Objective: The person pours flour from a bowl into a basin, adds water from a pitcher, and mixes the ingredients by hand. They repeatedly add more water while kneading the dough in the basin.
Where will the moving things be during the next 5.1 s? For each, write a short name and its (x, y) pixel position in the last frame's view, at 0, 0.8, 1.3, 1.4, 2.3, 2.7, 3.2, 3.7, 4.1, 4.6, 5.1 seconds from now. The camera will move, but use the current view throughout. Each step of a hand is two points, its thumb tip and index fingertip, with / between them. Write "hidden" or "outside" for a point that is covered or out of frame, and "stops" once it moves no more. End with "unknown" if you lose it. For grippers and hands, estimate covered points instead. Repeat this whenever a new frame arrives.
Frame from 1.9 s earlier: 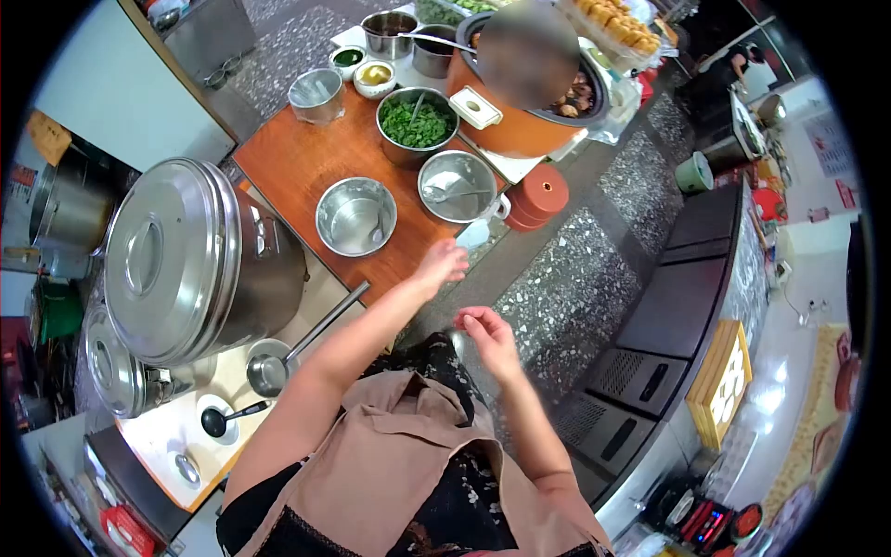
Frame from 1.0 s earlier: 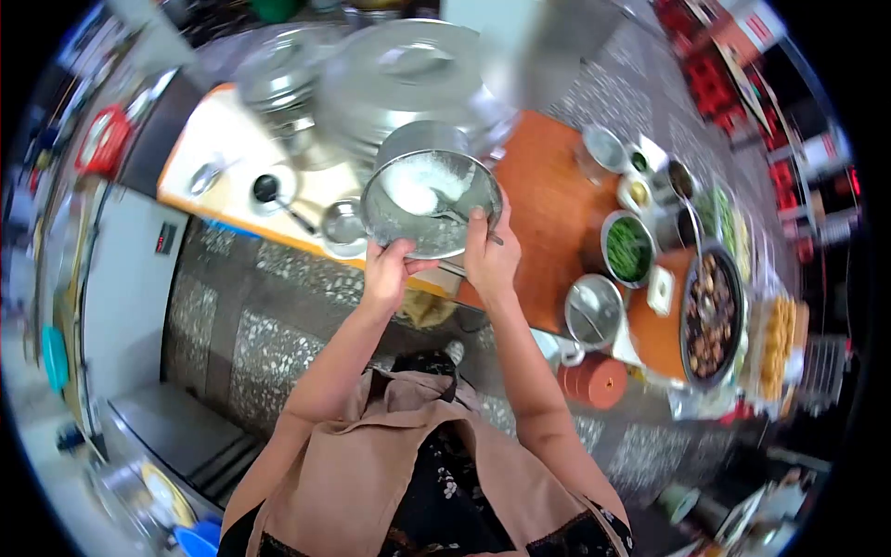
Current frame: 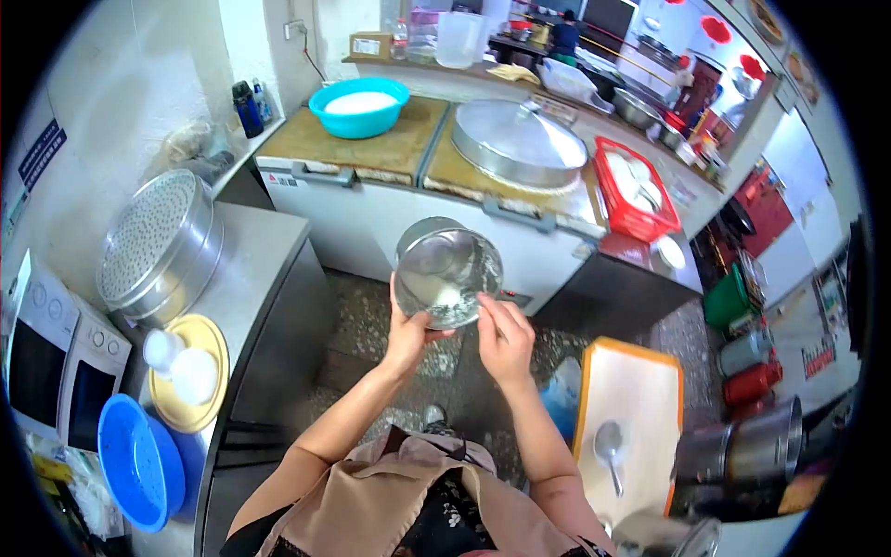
small steel bowl: (447, 273) (345, 61) (353, 63) (350, 65) (311, 73) (307, 69) (307, 69) (312, 67) (320, 67) (351, 64) (461, 133)
metal spoon: (471, 290) (385, 95) (389, 78) (388, 76) (304, 80) (301, 76) (301, 76) (303, 74) (309, 75) (363, 95) (441, 132)
left hand: (430, 314)/(402, 272) (334, 81)/(325, 62) (338, 76)/(338, 59) (338, 76)/(337, 60) (310, 84)/(312, 85) (306, 82)/(309, 82) (306, 81)/(307, 81) (309, 80)/(310, 80) (317, 81)/(316, 81) (345, 78)/(342, 75) (438, 143)/(451, 132)
right hand: (487, 307)/(486, 294) (394, 90)/(392, 94) (398, 72)/(395, 76) (395, 72)/(393, 75) (364, 104)/(373, 94) (335, 114)/(335, 107) (341, 112)/(346, 105) (370, 106)/(376, 96) (356, 108)/(370, 101) (367, 103)/(367, 96) (482, 137)/(475, 140)

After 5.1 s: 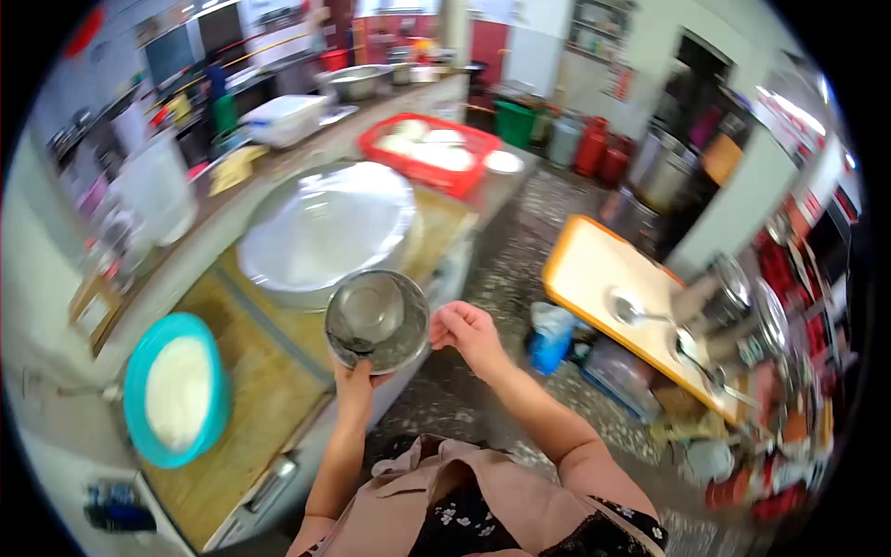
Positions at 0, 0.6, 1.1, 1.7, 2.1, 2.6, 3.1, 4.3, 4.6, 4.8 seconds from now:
small steel bowl: (376, 320) (740, 397) (786, 391) (785, 382) stops
wide steel bowl: hidden (782, 414) (782, 414) (782, 414) (781, 413) (795, 403) (802, 399) (801, 400) (807, 396) (807, 397)
metal spoon: (354, 345) (709, 398) (775, 395) (780, 385) stops
second metal spoon: hidden hidden hidden (792, 409) (785, 409) (798, 407) (798, 406) (804, 404) stops
left hand: (370, 360)/(350, 327) (717, 404)/(717, 396) (771, 395)/(771, 396) (775, 391)/(772, 392) (777, 417)/(774, 416) (787, 404)/(788, 390) (793, 398)/(798, 385) (790, 399)/(792, 388) (796, 400)/(796, 394) (795, 401)/(796, 387)
right hand: (443, 308)/(435, 318) (732, 389)/(732, 388) (789, 419)/(787, 417) (790, 426)/(788, 425) (784, 419)/(783, 419) (795, 416)/(797, 411) (794, 414)/(796, 408) (800, 412)/(801, 409) (802, 399)/(800, 403) (805, 403)/(803, 407)

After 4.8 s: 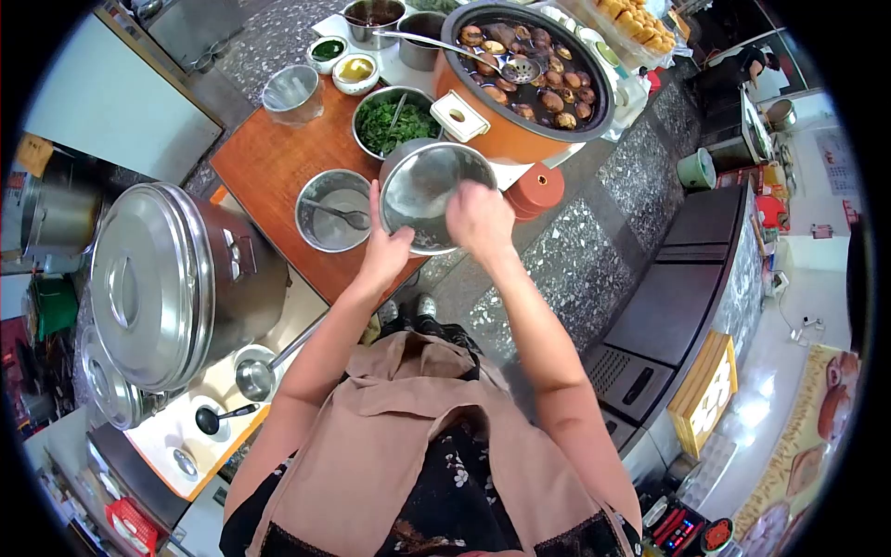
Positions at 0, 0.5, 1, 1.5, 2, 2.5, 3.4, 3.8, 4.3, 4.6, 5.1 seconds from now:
wide steel bowl: (434, 195) (290, 193) (229, 171) (239, 153) (206, 171) (425, 231) (268, 390) hidden hidden hidden hidden
second metal spoon: (434, 199) (401, 174) hidden hidden hidden (344, 225) hidden hidden hidden hidden hidden
handful of white powder: hidden hidden hidden hidden (300, 188) (520, 193) (255, 431) outside outside outside outside
left hand: (409, 227)/(377, 181) (296, 233)/(250, 210) (265, 211)/(203, 202) (276, 187)/(179, 202) (246, 205)/(179, 213) (421, 273)/(417, 255) (277, 403)/(281, 380) outside outside outside outside
right hand: (456, 195)/(463, 204) (416, 203)/(422, 192) (338, 164)/(322, 171) (269, 143)/(237, 139) (303, 157)/(284, 151) (531, 169)/(525, 163) (234, 417)/(227, 419) outside outside outside outside

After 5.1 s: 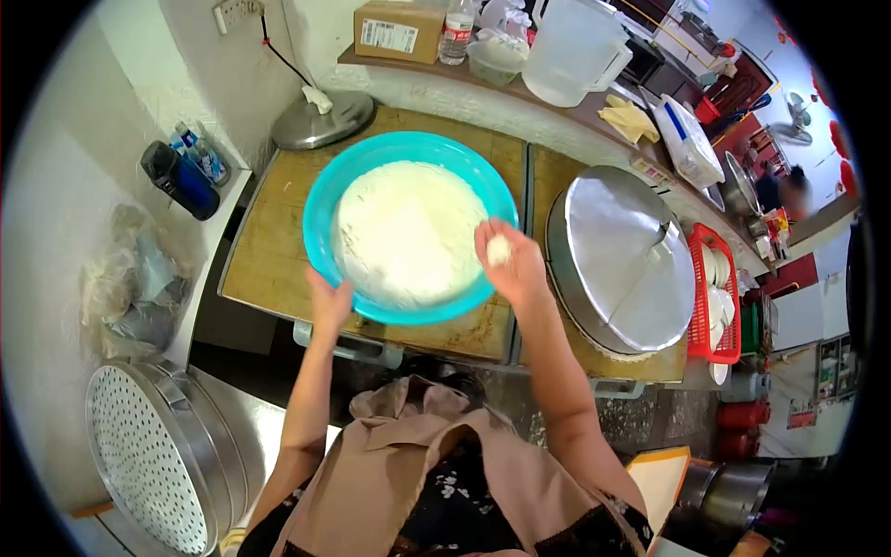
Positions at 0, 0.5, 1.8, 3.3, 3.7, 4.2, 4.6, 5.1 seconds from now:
turquoise plastic basin: (409, 227) (460, 259) (491, 268) (496, 246) stops
clear plastic pitcher: (574, 53) (574, 53) (574, 53) (574, 53) (573, 53) (588, 68) (587, 85) (416, 123)
flour dough mixture: (409, 233) (461, 254) (478, 273) (484, 258) (479, 265) (476, 267) stops
left hand: (346, 276)/(325, 257) (376, 228)/(366, 233) (421, 229)/(413, 216) (491, 163)/(480, 129) (639, 72)/(609, 58) (614, 51)/(601, 60) (570, 23)/(568, 37) (356, 45)/(355, 57)
right hand: (506, 222)/(496, 220) (425, 309)/(420, 270) (481, 283)/(475, 264) (484, 257)/(495, 240) (489, 252)/(501, 227) (488, 251)/(499, 226) (487, 251)/(497, 225) (504, 238)/(513, 213)

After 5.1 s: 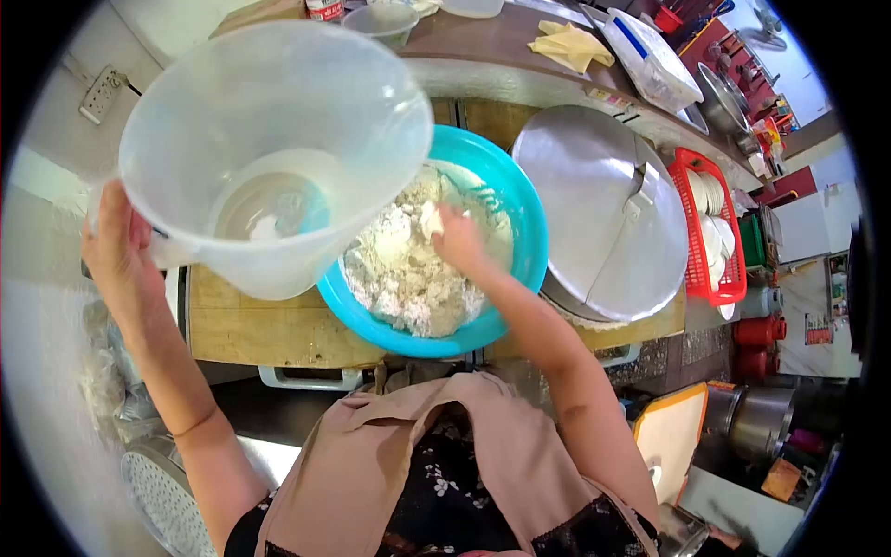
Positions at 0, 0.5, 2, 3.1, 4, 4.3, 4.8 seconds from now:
clear plastic pitcher: (274, 156) (259, 257) (305, 255) (254, 228) (292, 252) (293, 253) (233, 233)
left hand: (114, 178)/(128, 180) (131, 293)/(131, 271) (243, 262)/(212, 264) (157, 278)/(174, 282) (210, 236)/(192, 261) (217, 233)/(195, 260) (124, 251)/(145, 255)
right hand: (434, 234)/(440, 200) (432, 216)/(439, 206) (416, 225)/(399, 223) (442, 205)/(429, 217) (402, 215)/(384, 210) (403, 217)/(382, 213) (466, 202)/(456, 201)

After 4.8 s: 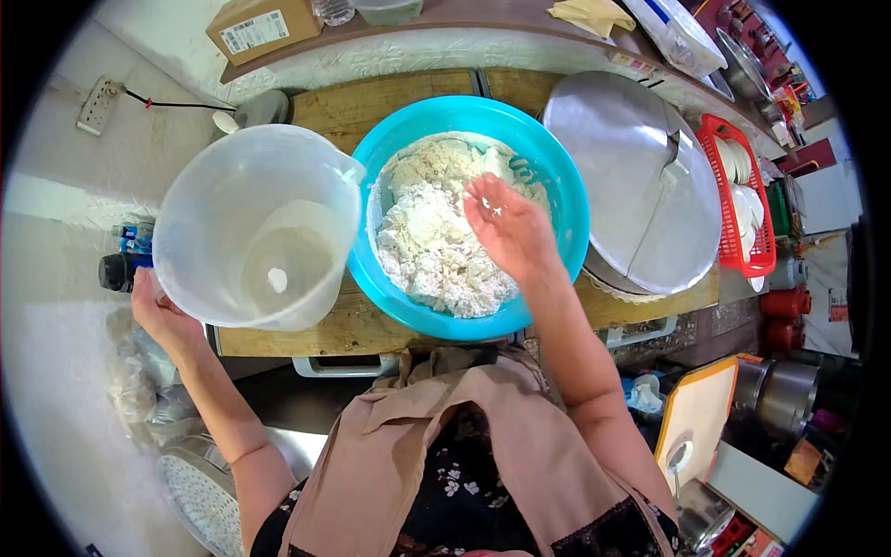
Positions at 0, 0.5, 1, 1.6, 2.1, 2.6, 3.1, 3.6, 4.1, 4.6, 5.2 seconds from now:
turquoise plastic basin: (468, 217) (468, 217) (466, 214) (474, 247) (474, 228) (474, 232) (472, 228) (477, 226) (473, 219) stops
flour dough mixture: (448, 230) (448, 230) (448, 230) (476, 254) (471, 231) (473, 233) (475, 237) (465, 231) (471, 226) stops
left hand: (137, 262)/(160, 264) (195, 291)/(207, 290) (353, 200)/(337, 186) (369, 225)/(362, 214) (373, 228)/(365, 221) (387, 286)/(376, 278) (375, 229)/(371, 225) (379, 239)/(372, 231) (402, 296)/(394, 287) (367, 213)/(353, 198) (370, 219)/(376, 219)
right hand: (505, 177)/(494, 176) (424, 161)/(413, 162) (484, 201)/(465, 203) (525, 176)/(521, 189) (477, 281)/(469, 235) (495, 279)/(492, 254) (511, 156)/(517, 178) (479, 272)/(483, 234) (484, 254)/(477, 235) (502, 156)/(508, 164) (462, 247)/(454, 237)

